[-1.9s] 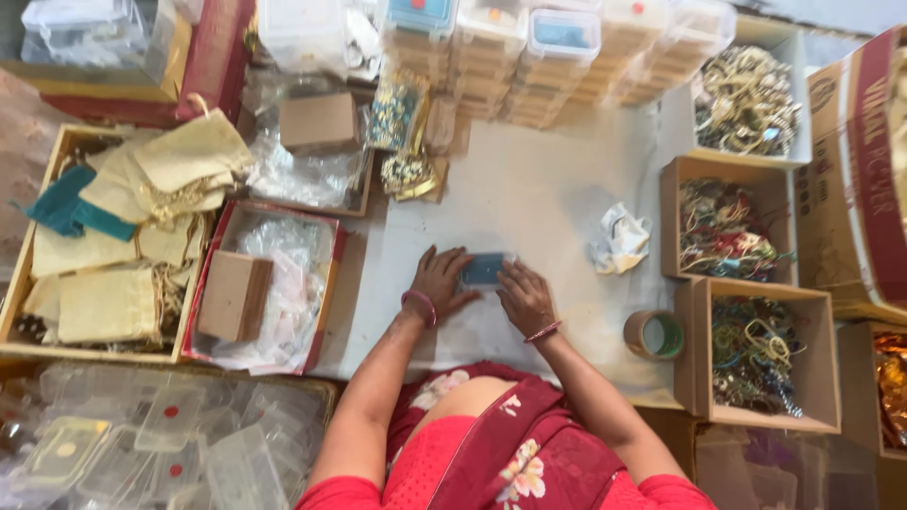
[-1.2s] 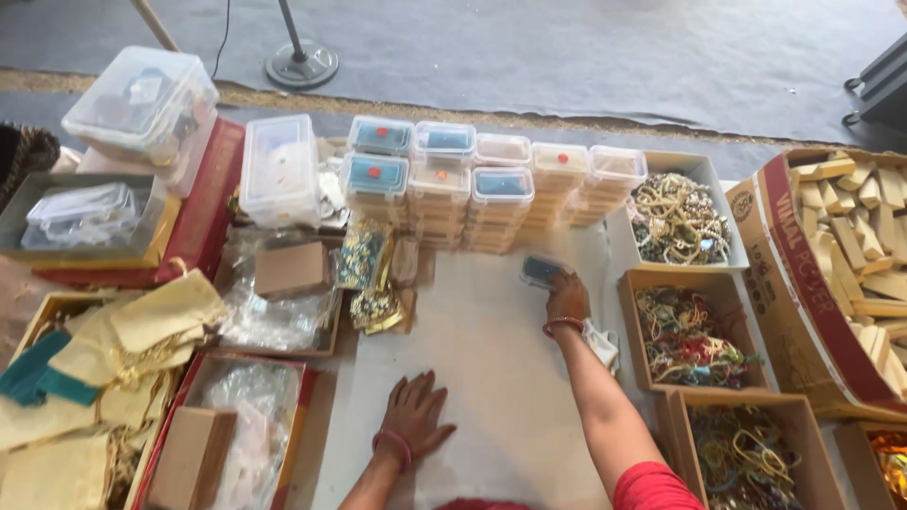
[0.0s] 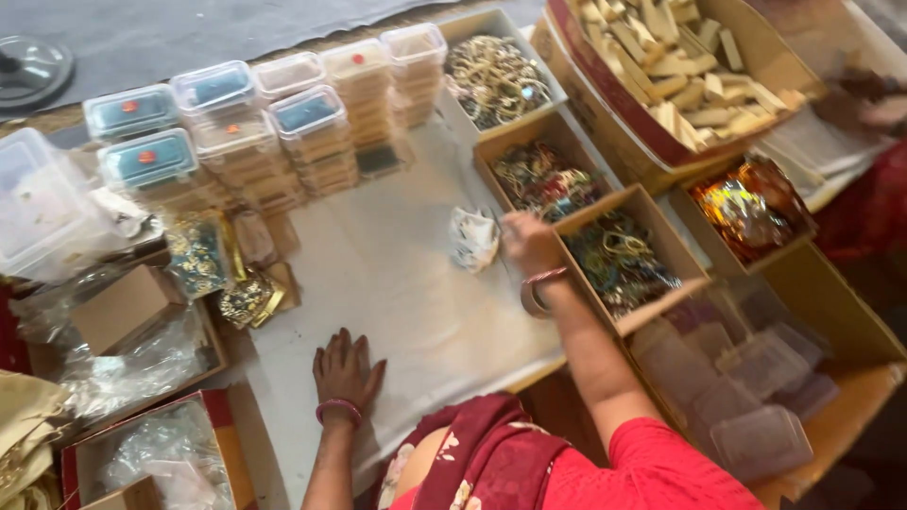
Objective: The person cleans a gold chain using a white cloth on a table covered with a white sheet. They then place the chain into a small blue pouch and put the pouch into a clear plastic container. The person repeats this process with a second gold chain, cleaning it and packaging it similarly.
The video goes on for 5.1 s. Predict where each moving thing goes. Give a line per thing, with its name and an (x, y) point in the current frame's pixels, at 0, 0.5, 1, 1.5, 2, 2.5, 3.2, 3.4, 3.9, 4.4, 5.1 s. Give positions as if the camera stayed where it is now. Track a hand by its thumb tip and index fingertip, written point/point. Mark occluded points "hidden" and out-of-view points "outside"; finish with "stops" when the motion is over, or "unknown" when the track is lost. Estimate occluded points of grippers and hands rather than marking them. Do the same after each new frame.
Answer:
thin gold chain: hidden hidden hidden (548, 239) (382, 315) (417, 317) (422, 323) (412, 333) (411, 336) (402, 340) (427, 315)
left hand: (382, 363)/(360, 337) (383, 359)/(364, 335) (380, 365)/(360, 341) (369, 354)/(355, 336) (367, 352)/(357, 335) (368, 359)/(354, 350) (384, 336)/(377, 341) (378, 326)/(375, 318) (393, 365)/(381, 358) (389, 337)/(396, 339) (348, 346)/(352, 350)
right hand: (504, 231)/(506, 219) (614, 284)/(619, 261) (603, 260)/(596, 250) (563, 233)/(555, 221) (413, 305)/(404, 291) (425, 309)/(440, 299) (431, 305)/(431, 303) (414, 323)/(412, 319) (407, 331)/(404, 327) (410, 325)/(391, 323) (450, 294)/(452, 289)

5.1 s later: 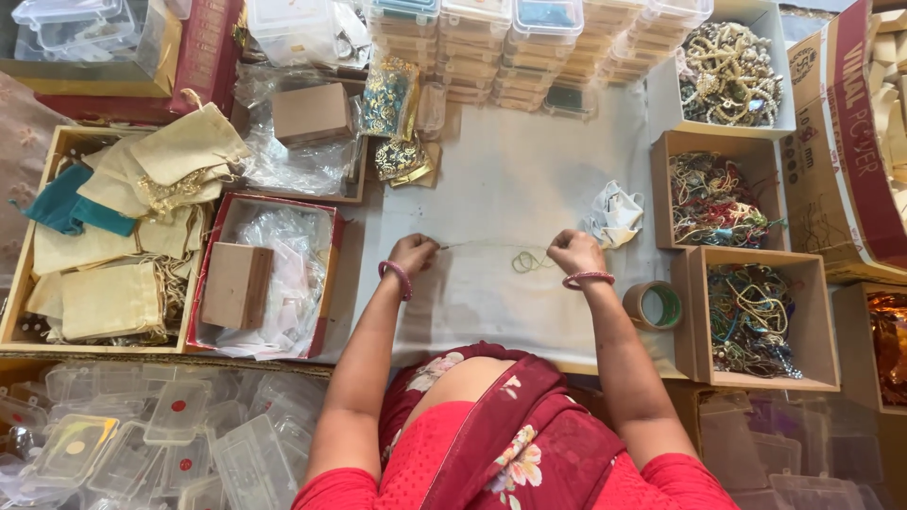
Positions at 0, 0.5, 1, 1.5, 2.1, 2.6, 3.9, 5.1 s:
thin gold chain: (519, 256) (494, 247) (502, 249) (507, 248) (493, 244) stops
white cleaning cloth: (614, 215) (614, 215) (614, 215) (614, 215) (589, 191) (561, 213) (548, 209) (548, 215)
left hand: (436, 243)/(436, 248) (487, 217)/(492, 225) (502, 236)/(506, 226) (459, 220)/(457, 214) (447, 238)/(440, 231) (447, 242)/(438, 238) stops
right hand: (552, 250)/(554, 247) (499, 257)/(495, 250) (504, 261)/(501, 231) (563, 257)/(561, 243) (586, 212)/(580, 196) (573, 242)/(557, 220) (551, 238)/(534, 219) (561, 247)/(548, 224)

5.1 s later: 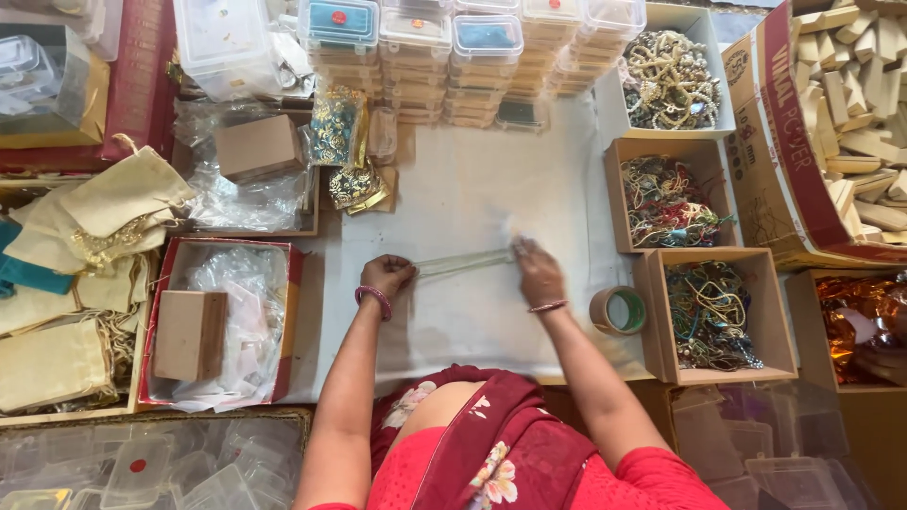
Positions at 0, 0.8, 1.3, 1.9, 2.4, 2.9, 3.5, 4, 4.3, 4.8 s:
thin gold chain: (465, 262) (502, 241) (451, 259) (456, 254) (467, 248) (448, 253) (451, 254) (458, 254) (464, 250) (446, 255)
white cleaning cloth: (514, 232) (563, 232) (482, 232) (482, 244) (434, 246) (445, 235) (475, 229) (515, 234) (426, 247) (453, 234)
left hand: (414, 266)/(408, 264) (458, 263)/(465, 260) (408, 294)/(418, 272) (409, 293)/(420, 267) (408, 292)/(414, 261) (410, 290)/(414, 259) stops
right hand: (532, 261)/(516, 239) (567, 256)/(555, 237) (501, 259)/(479, 243) (490, 261)/(474, 249) (449, 267)/(432, 256) (464, 256)/(442, 235) (488, 246)/(474, 227) (528, 253)/(516, 239) (450, 272)/(426, 256) (468, 259)/(447, 239)

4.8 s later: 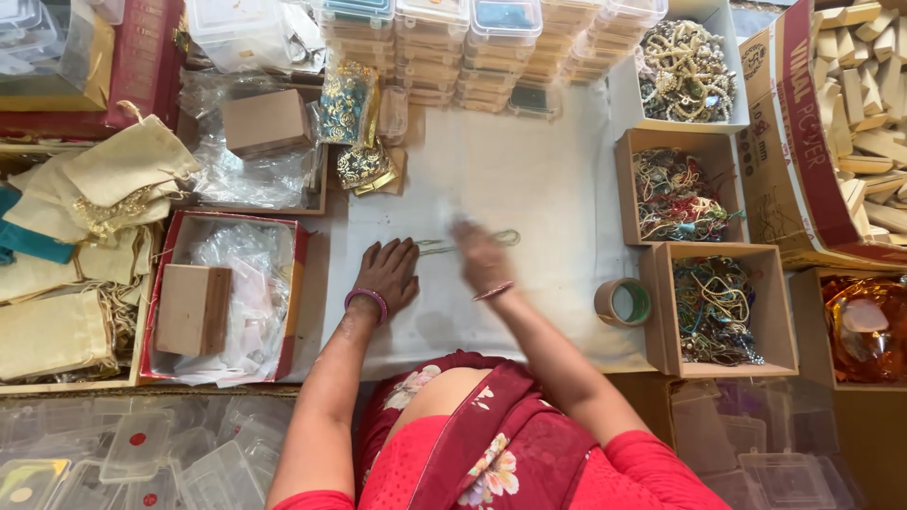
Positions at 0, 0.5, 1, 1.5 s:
thin gold chain: (452, 245) (469, 244) (481, 245) (464, 248)
white cleaning cloth: (461, 224) (560, 230) stops
left hand: (413, 281)/(413, 245) (416, 278)/(416, 247) (445, 241)/(442, 234) (421, 241)/(412, 227)
right hand: (474, 250)/(454, 228) (563, 256)/(549, 229) (560, 257)/(554, 230) (555, 250)/(545, 227)

